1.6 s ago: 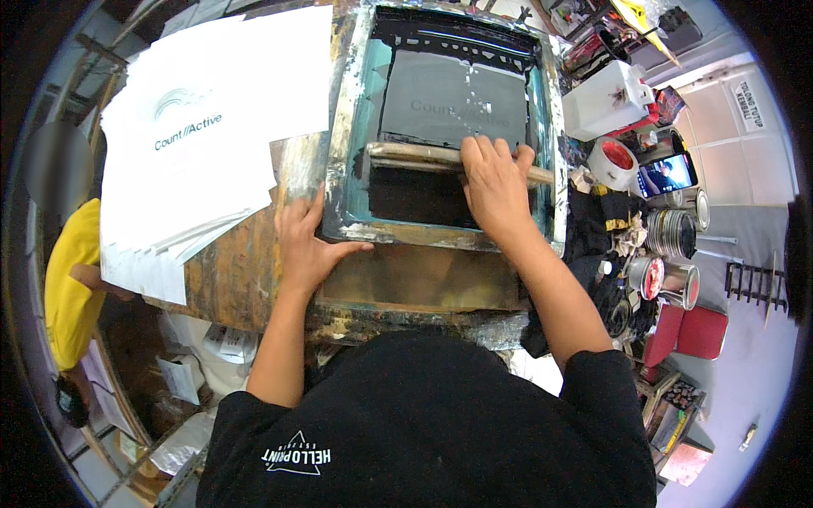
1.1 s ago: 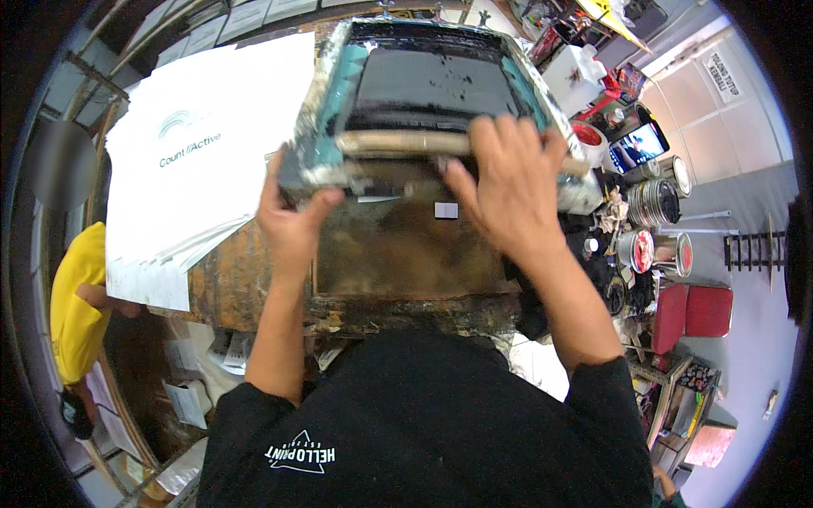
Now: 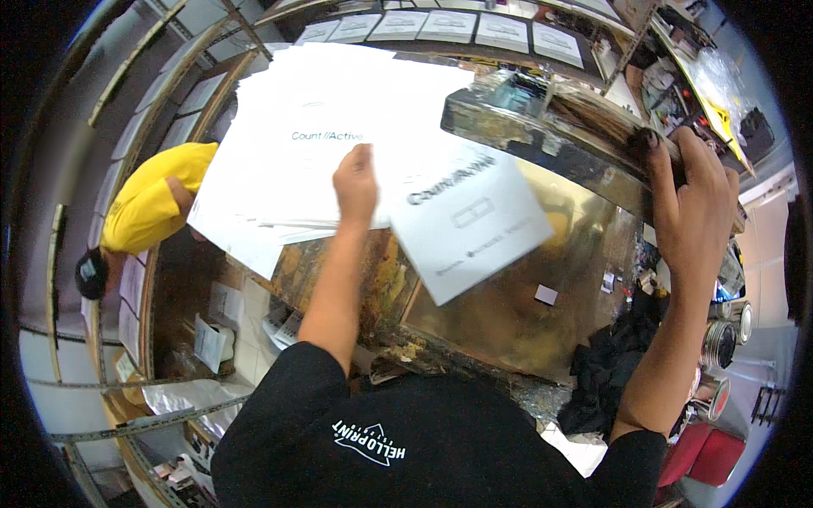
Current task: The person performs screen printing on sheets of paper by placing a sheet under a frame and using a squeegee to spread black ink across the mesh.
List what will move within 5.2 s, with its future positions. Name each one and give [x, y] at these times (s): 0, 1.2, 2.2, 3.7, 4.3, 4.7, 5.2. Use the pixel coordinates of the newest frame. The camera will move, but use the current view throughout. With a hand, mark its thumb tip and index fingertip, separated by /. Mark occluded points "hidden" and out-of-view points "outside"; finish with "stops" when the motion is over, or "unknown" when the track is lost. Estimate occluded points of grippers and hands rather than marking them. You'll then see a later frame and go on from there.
wooden squeegee: [642, 140] [645, 138] [648, 152] [625, 188] [564, 228] [550, 241] [551, 276]
screen printing frame: [594, 142] [594, 140] [602, 158] [596, 178] [551, 202] [551, 202] [559, 204]
white Count//Active sheet: [455, 193] [261, 219] [261, 219] [261, 219] hidden hidden hidden
white Count//Active sheet: hidden [338, 159] [367, 157] [584, 235] stops
left hand: [370, 148]/[372, 148] [369, 191]/[364, 167] [374, 169]/[375, 162] [478, 209]/[451, 154] [461, 294]/[438, 227] [458, 296]/[438, 230] [462, 286]/[437, 219]
right hand: [657, 140]/[680, 131] [646, 137]/[672, 144] [635, 141]/[663, 142] [605, 190]/[637, 179] [568, 245]/[573, 228] [561, 251]/[558, 245] [540, 289]/[558, 274]

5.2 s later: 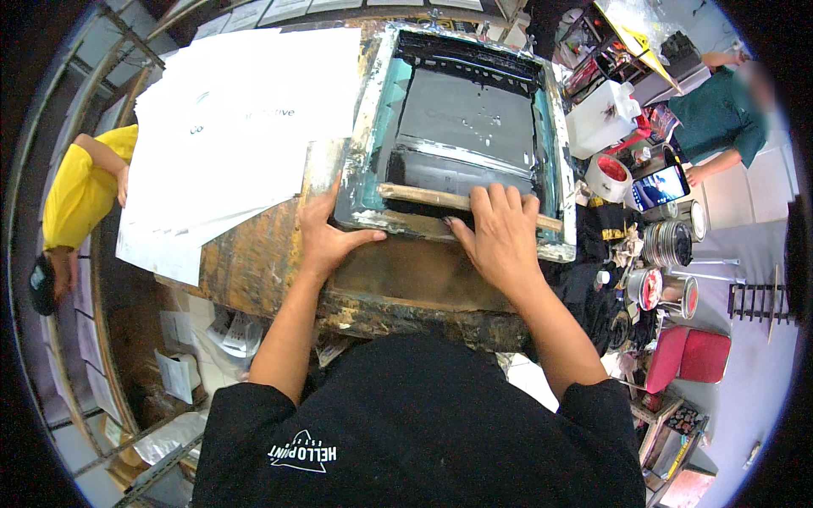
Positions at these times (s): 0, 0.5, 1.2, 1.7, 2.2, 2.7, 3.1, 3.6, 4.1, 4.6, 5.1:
wooden squeegee: [470, 203] [519, 38] [515, 25] [522, 50] [521, 15] [500, 93] [486, 139] [473, 179] [464, 165] [483, 174] [529, 23]
screen printing frame: [462, 130] [477, 69] [476, 59] [483, 75] [482, 55] [489, 53] [490, 58] [465, 132] [460, 135] [470, 122] [488, 59]
white Count//Active sheet: [486, 143] [486, 143] [403, 143] [151, 216] [151, 216] [151, 216] [151, 216] [151, 216] hidden hidden hidden
white Count//Active sheet: hidden hidden hidden [205, 157] [412, 131] [470, 145] stops
left hand: [381, 236]/[341, 175] [359, 92]/[364, 74] [317, 112]/[313, 114] [199, 179]/[184, 167] [450, 189]/[456, 164] [507, 207]/[509, 186] [448, 166]/[439, 135] [379, 240]/[341, 180] [377, 250]/[343, 187] [375, 197]/[327, 144] [405, 76]/[404, 61]
right hand: [462, 220]/[477, 199] [513, 35]/[556, 45] [520, 24]/[553, 22] [525, 47]/[555, 42] [515, 19]/[548, 30] outside/[560, 41] [508, 3]/[553, 49] [482, 206]/[486, 173] [480, 173]/[474, 165] [474, 188]/[502, 170] [528, 8]/[569, 45]

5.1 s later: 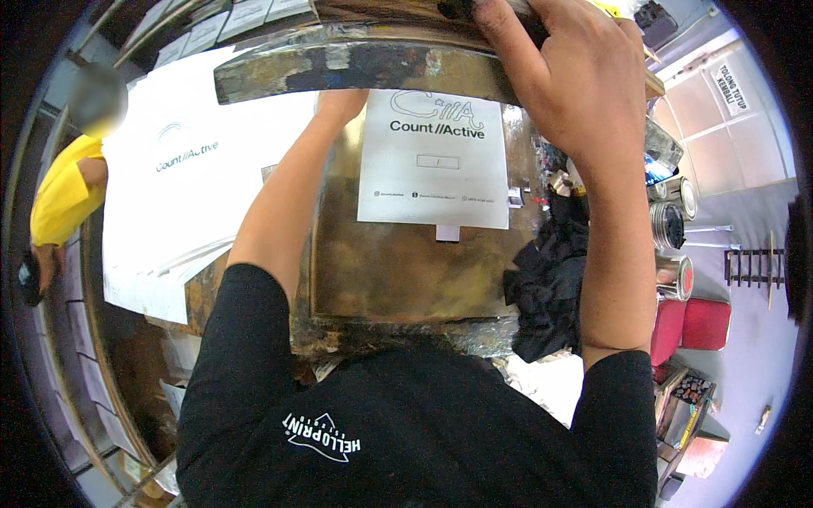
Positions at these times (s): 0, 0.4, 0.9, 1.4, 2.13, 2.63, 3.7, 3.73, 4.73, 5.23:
wooden squeegee: [483, 13] outside [485, 26] [493, 32] [495, 14] [500, 2] [454, 180] [454, 181] [446, 217] [476, 39]
screen printing frame: [445, 57] [451, 45] [436, 50] [452, 61] [467, 61] [464, 52] [434, 127] [434, 127] [431, 131] [438, 76]
white Count//Active sheet: [436, 147] [406, 137] [147, 244] [111, 273] [111, 273] [111, 273] [111, 273] [111, 273] hidden hidden
white Count//Active sheet: hidden hidden hidden [187, 185] [403, 151] [438, 147] hidden hidden hidden [422, 146]
left hand: [366, 79]/[364, 63] [335, 85]/[329, 85] [115, 245]/[112, 245] [231, 192]/[228, 170] [454, 198]/[458, 175] [488, 208]/[497, 183] [358, 251]/[312, 192] [357, 255]/[312, 198] [356, 248]/[304, 187] [342, 92]/[338, 76]
right hand: outside/[534, 33] outside/[528, 9] [490, 22]/[531, 27] [469, 22]/[520, 29] outside/[529, 33] outside/[531, 29] [469, 196]/[467, 163] [468, 194]/[465, 165] [438, 234]/[454, 207] [465, 43]/[522, 39]

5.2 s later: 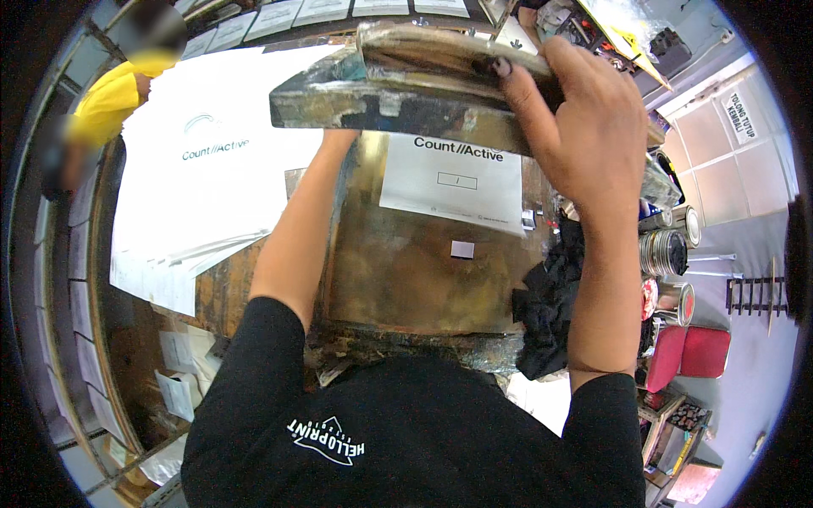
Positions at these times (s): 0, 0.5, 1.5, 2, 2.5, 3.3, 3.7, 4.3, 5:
wooden squeegee: [511, 70] [518, 43] [514, 67] [513, 51] [522, 56] [477, 180] [458, 224] [466, 186] [528, 69]
screen printing frame: [467, 99] [472, 74] [474, 78] [477, 83] [486, 97] [462, 141] [447, 152] [447, 152] [475, 92]
white Count//Active sheet: [455, 165] [436, 160] [106, 255] [106, 255] [106, 255] hidden hidden hidden hidden
white Count//Active sheet: hidden hidden [222, 169] [339, 176] [454, 164] hidden hidden hidden [445, 170]
left hand: [368, 104]/[365, 88] [371, 103]/[366, 92] [254, 200]/[251, 178] [395, 211]/[397, 185] [492, 225]/[500, 205] [380, 247]/[330, 182] [376, 270]/[334, 212] [375, 269]/[333, 209] [366, 109]/[360, 104]
right hand: [502, 74]/[551, 73] [517, 42]/[563, 50] [514, 67]/[558, 71] [502, 54]/[550, 52] [505, 40]/[558, 80] [481, 200]/[493, 170] [469, 245]/[470, 219] [481, 207]/[477, 187] [522, 71]/[563, 74]

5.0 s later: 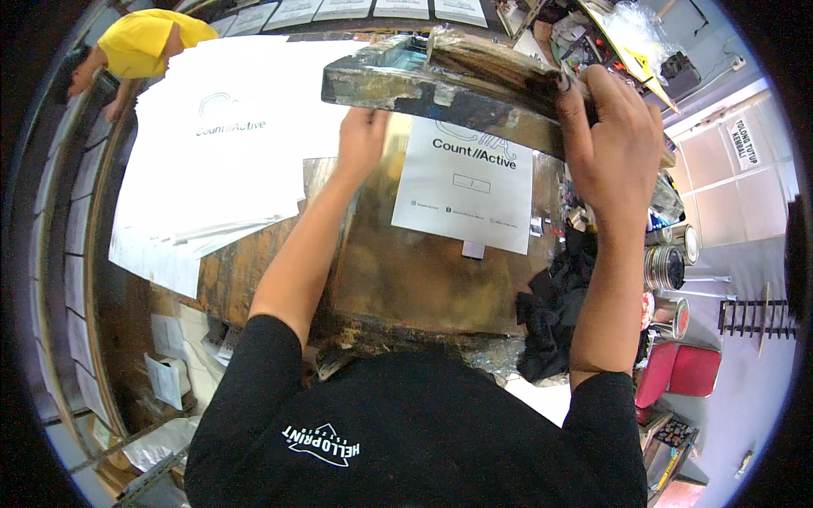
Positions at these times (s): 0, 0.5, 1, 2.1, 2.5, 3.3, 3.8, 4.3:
wooden squeegee: [553, 83] hidden hidden [605, 90] [610, 87] [611, 81] [607, 79] [568, 70]
screen printing frame: [502, 99] [533, 98] [564, 99] [573, 91] [565, 87] [564, 78] [554, 73] [524, 84]
white Count//Active sheet: [470, 169] [466, 167] [331, 175] [189, 228] [189, 228] [189, 228] [189, 228] hidden
left hand: [386, 107]/[379, 102] [433, 104]/[432, 99] [236, 153]/[233, 154] [583, 131]/[493, 49] [585, 129]/[502, 45] [590, 122]/[503, 37] [592, 124]/[501, 42] [562, 149]/[501, 46]

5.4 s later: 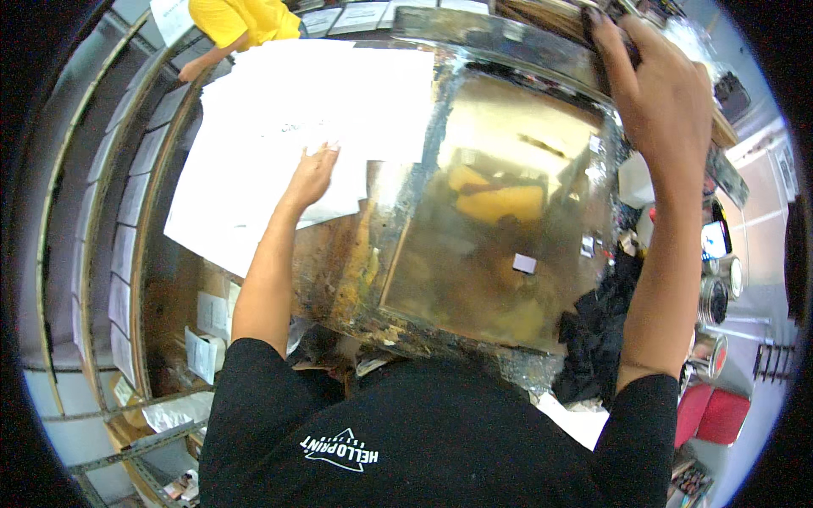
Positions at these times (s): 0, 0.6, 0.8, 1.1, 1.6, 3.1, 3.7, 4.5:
wooden squeegee: [616, 36] hidden hidden hidden [547, 201] [528, 250] [591, 83] [601, 93]
screen printing frame: [572, 57] [588, 84] [587, 87] [589, 82] [539, 168] [529, 182] [555, 107] [548, 106]
white Count//Active sheet: [305, 146] [525, 176] [529, 183] [532, 183] hidden hidden [534, 174] [332, 174]
left hand: [339, 158]/[343, 148] [561, 236]/[570, 213] [566, 250]/[575, 224] [551, 243]/[555, 207] [442, 244]/[412, 186] [438, 257]/[411, 201] [473, 114]/[469, 105] [258, 161]/[259, 161]
right hand: [596, 26]/[622, 48] outside/[623, 63] outside/[626, 59] outside/[622, 64] [548, 214]/[551, 196] [538, 262]/[532, 236] [591, 66]/[615, 105] [604, 93]/[628, 83]

